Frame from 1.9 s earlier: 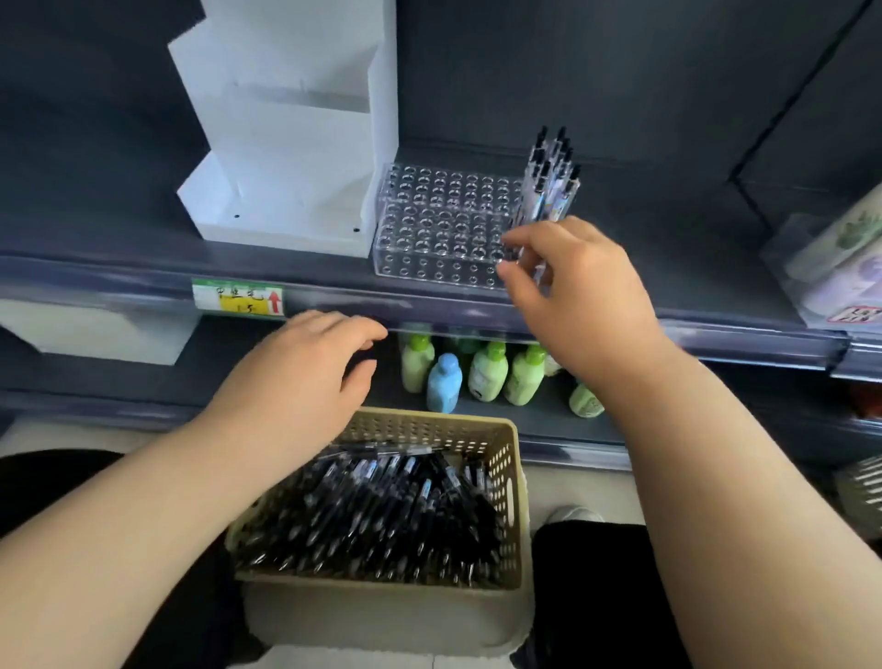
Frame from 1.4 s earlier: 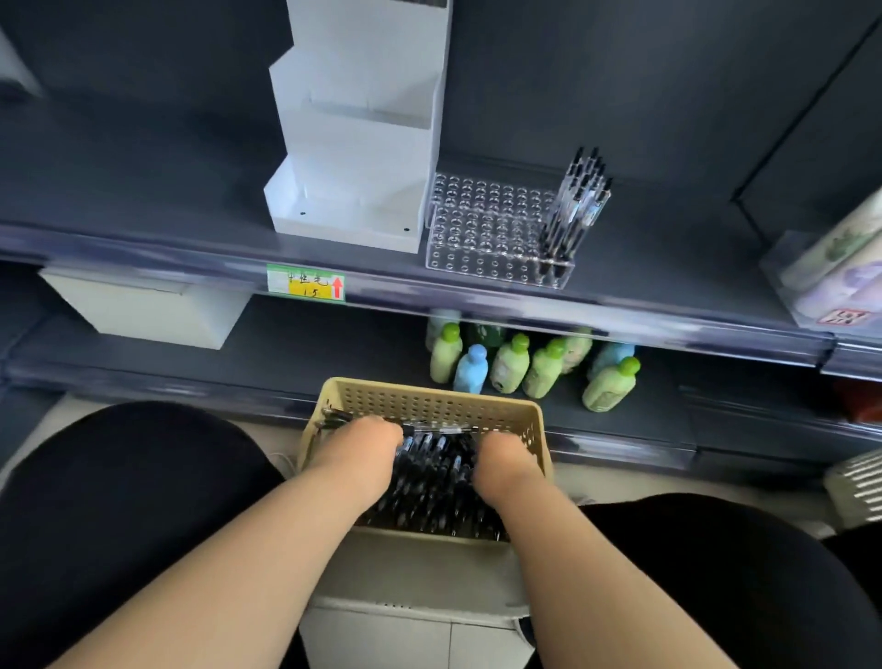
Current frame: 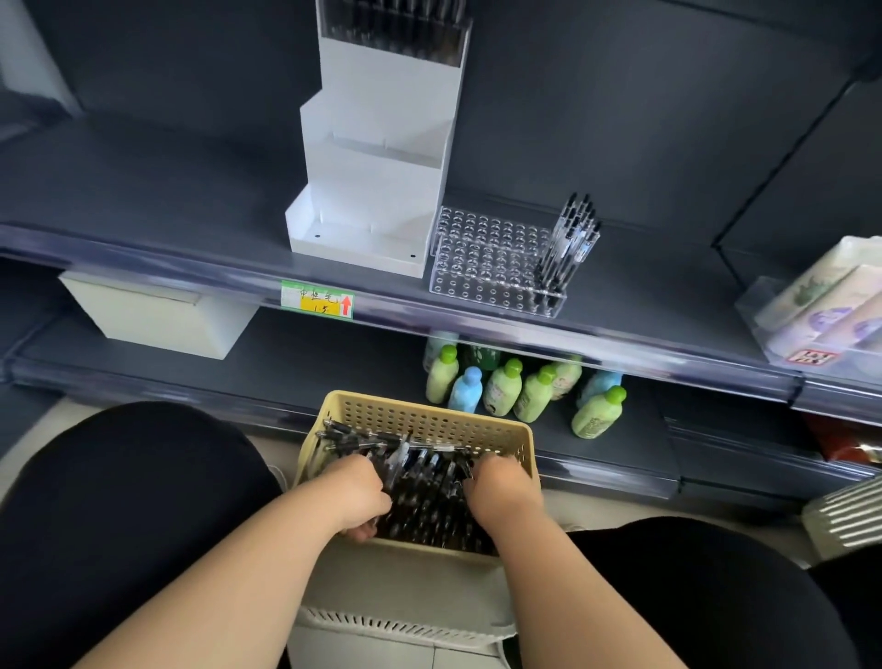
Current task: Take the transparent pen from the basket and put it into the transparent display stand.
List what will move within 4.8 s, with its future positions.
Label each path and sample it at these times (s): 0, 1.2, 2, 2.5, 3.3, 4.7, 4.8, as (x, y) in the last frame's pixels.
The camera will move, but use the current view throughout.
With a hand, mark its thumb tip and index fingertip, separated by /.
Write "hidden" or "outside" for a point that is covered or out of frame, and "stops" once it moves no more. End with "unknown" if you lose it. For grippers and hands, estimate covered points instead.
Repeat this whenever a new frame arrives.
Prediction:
transparent pen with black grip: (395, 465) (390, 413) (444, 282) (467, 248) (444, 225) (445, 240) (444, 240)
black pen with silver trim: hidden hidden (582, 236) (581, 172) (483, 399) hidden hidden
left hand: (379, 500)/(378, 498) (413, 457)/(412, 437) (454, 340)/(460, 291) (478, 285)/(480, 255) (463, 264)/(453, 245) (455, 272)/(452, 249) (456, 273)/(452, 251)
right hand: (474, 478)/(479, 472) (421, 499)/(431, 505) (559, 274)/(556, 265) (567, 167)/(568, 166) (464, 403)/(479, 408) (477, 407)/(466, 398) (487, 393)/(483, 382)

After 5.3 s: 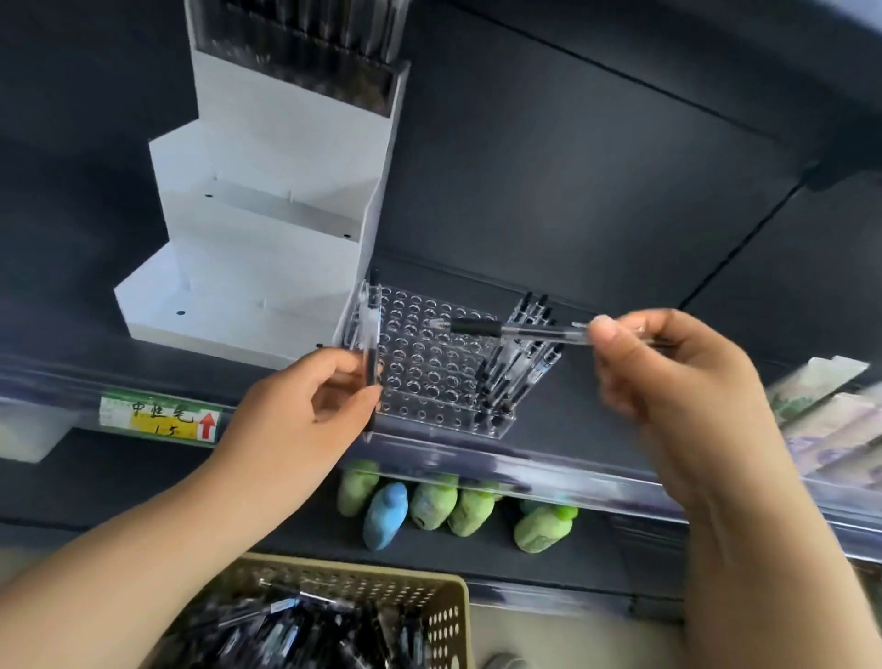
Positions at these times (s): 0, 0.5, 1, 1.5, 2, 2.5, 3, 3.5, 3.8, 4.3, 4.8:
transparent pen with black grip: (372, 348) (417, 341) (415, 342) (479, 291) (510, 327) (510, 340) (512, 335) (513, 339) (514, 338) (510, 339) hidden
transparent pen with black grip: (544, 332) (515, 282) (491, 328) (489, 318) stops
left hand: (379, 390)/(383, 371) (390, 420)/(401, 407) (389, 418)/(398, 402) (461, 336)/(463, 317) (480, 357)/(483, 347) (472, 362)/(473, 354) (488, 354)/(479, 357) (481, 364)/(476, 358) (478, 362)/(474, 362) (477, 363)/(464, 357) (244, 623)/(276, 586)
right hand: (595, 322)/(608, 335) (539, 238)/(539, 245) (512, 274)/(503, 286) (515, 268)/(504, 254) (567, 255)/(547, 257) (617, 274)/(595, 271) (620, 338)/(599, 328) (624, 328)/(602, 329) (620, 332)/(599, 334) (548, 342)/(529, 346) (402, 594)/(395, 594)

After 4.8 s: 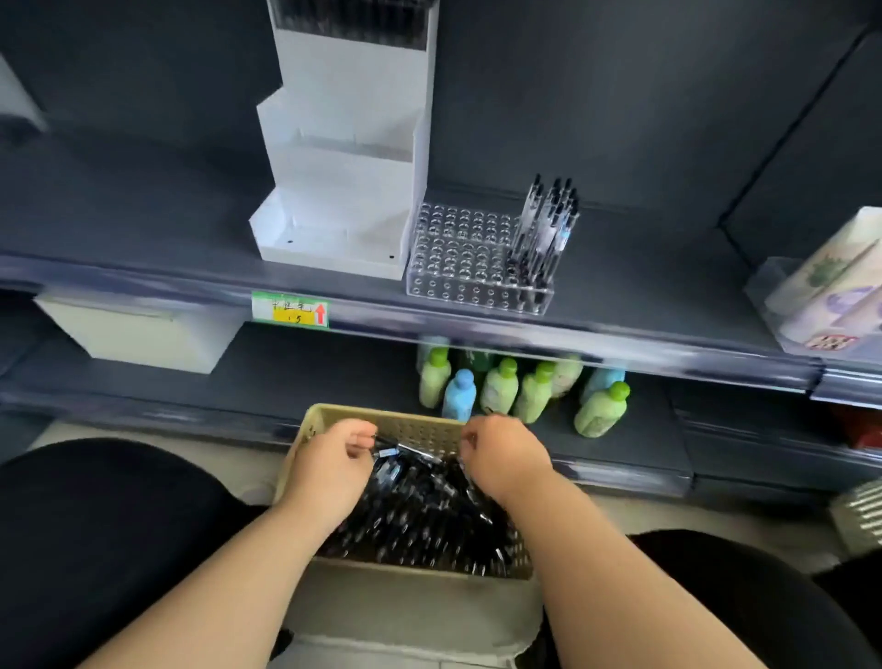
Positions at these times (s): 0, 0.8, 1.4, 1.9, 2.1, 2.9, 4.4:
transparent pen with black grip: hidden hidden (353, 450) (315, 440) (348, 374) (480, 202) (517, 238)
transparent pen with black grip: hidden hidden hidden (383, 489) (434, 422) (544, 201) hidden
left hand: (355, 457)/(374, 436) (348, 490)/(358, 478) (348, 461)/(342, 466) (315, 431)/(316, 420) (364, 374)/(353, 356) (487, 211)/(493, 193) (513, 256)/(526, 237)
right hand: (466, 439)/(462, 446) (385, 503)/(391, 503) (357, 483)/(380, 502) (383, 493)/(382, 516) (434, 429)/(440, 389) (550, 174)/(547, 179) (531, 205)/(531, 200)

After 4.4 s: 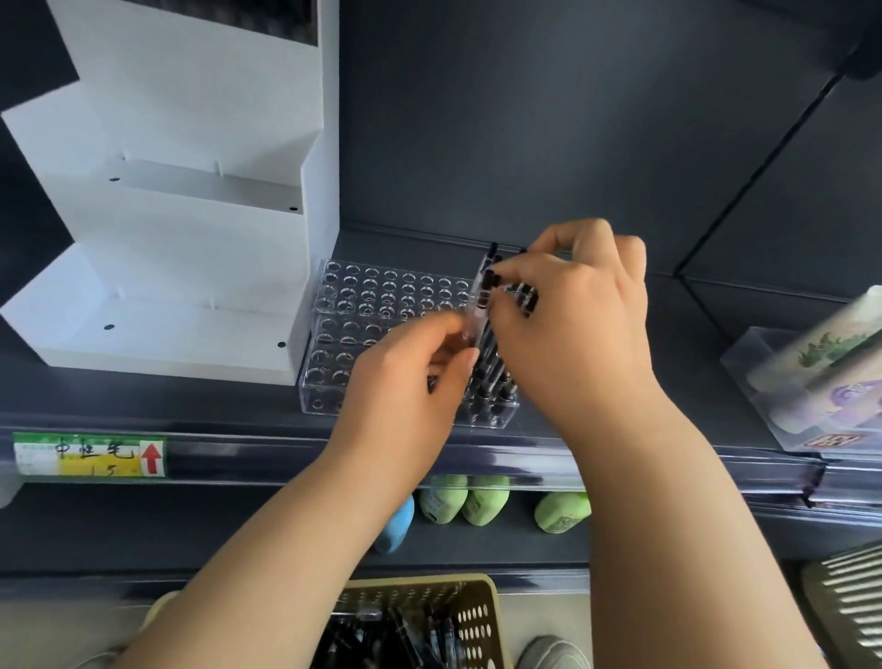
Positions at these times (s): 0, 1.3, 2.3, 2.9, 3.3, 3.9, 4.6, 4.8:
transparent pen with black grip: hidden hidden hidden hidden hidden outside (259, 355) (355, 269)
transparent pen with black grip: hidden hidden hidden hidden hidden (294, 649) (524, 242) (509, 175)
left hand: (469, 350)/(488, 325) outside (237, 634)/(249, 603) outside outside outside (275, 347)/(273, 328) (365, 268)/(362, 227)
right hand: (495, 280)/(493, 267) outside outside/(310, 664) outside/(324, 643) outside/(314, 649) (292, 656)/(312, 627) (591, 199)/(708, 97) (562, 125)/(633, 46)

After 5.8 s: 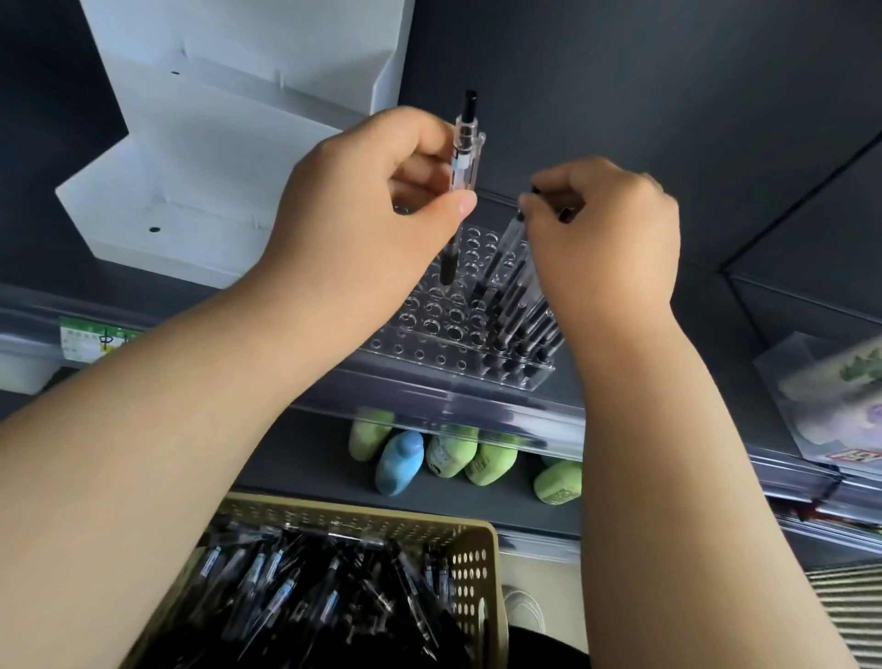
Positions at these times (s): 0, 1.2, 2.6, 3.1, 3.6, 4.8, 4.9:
transparent pen with black grip: (459, 189) (505, 250) hidden hidden hidden hidden hidden
transparent pen with black grip: hidden hidden hidden hidden hidden (372, 304) (416, 242)
transparent pen with black grip: hidden hidden hidden hidden hidden (626, 336) (641, 240)
left hand: (479, 194)/(471, 156) (508, 254)/(502, 239) outside/(230, 665) (194, 661)/(224, 616) (252, 586)/(240, 577) (398, 328)/(392, 289) (434, 276)/(429, 217)
right hand: (530, 184)/(530, 173) (572, 186)/(535, 172) outside/(321, 658) outside/(314, 615) (297, 597)/(285, 566) (710, 297)/(715, 322) (714, 175)/(789, 180)

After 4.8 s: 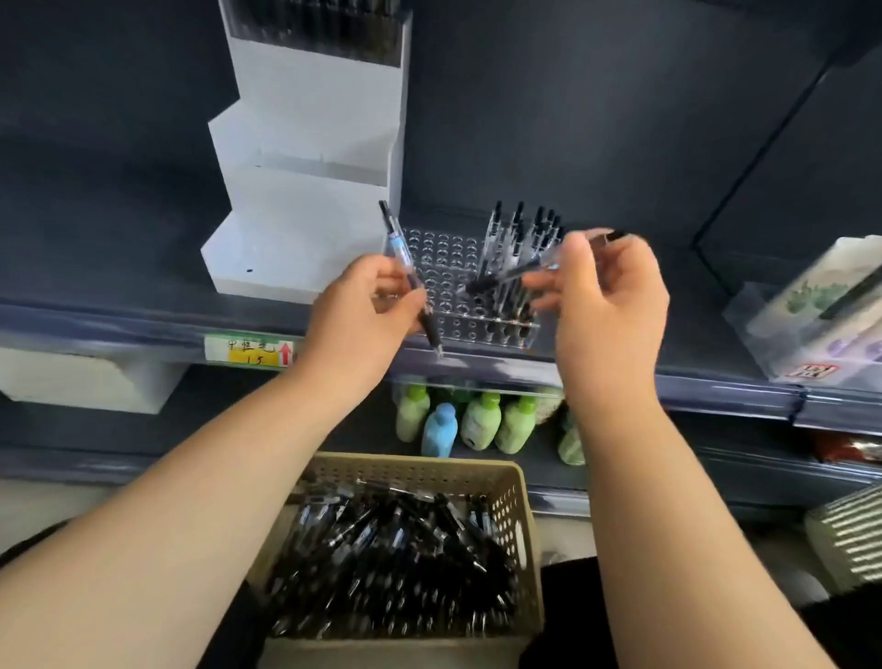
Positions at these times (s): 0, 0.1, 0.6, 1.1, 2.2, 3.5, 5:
transparent pen with black grip: (411, 276) (431, 238) (445, 213) (477, 248) (499, 256) hidden hidden
transparent pen with black grip: (540, 262) (539, 214) (511, 234) (500, 257) hidden hidden hidden
left hand: (427, 288)/(421, 266) (444, 257)/(436, 222) (455, 227)/(449, 207) (479, 261)/(479, 240) (489, 284)/(487, 271) (341, 520)/(356, 504) (362, 513)/(348, 539)
right hand: (577, 236)/(576, 245) (567, 179)/(589, 176) (515, 198)/(514, 190) (503, 209)/(498, 203) (526, 204)/(509, 196) (426, 522)/(420, 496) (362, 498)/(347, 512)

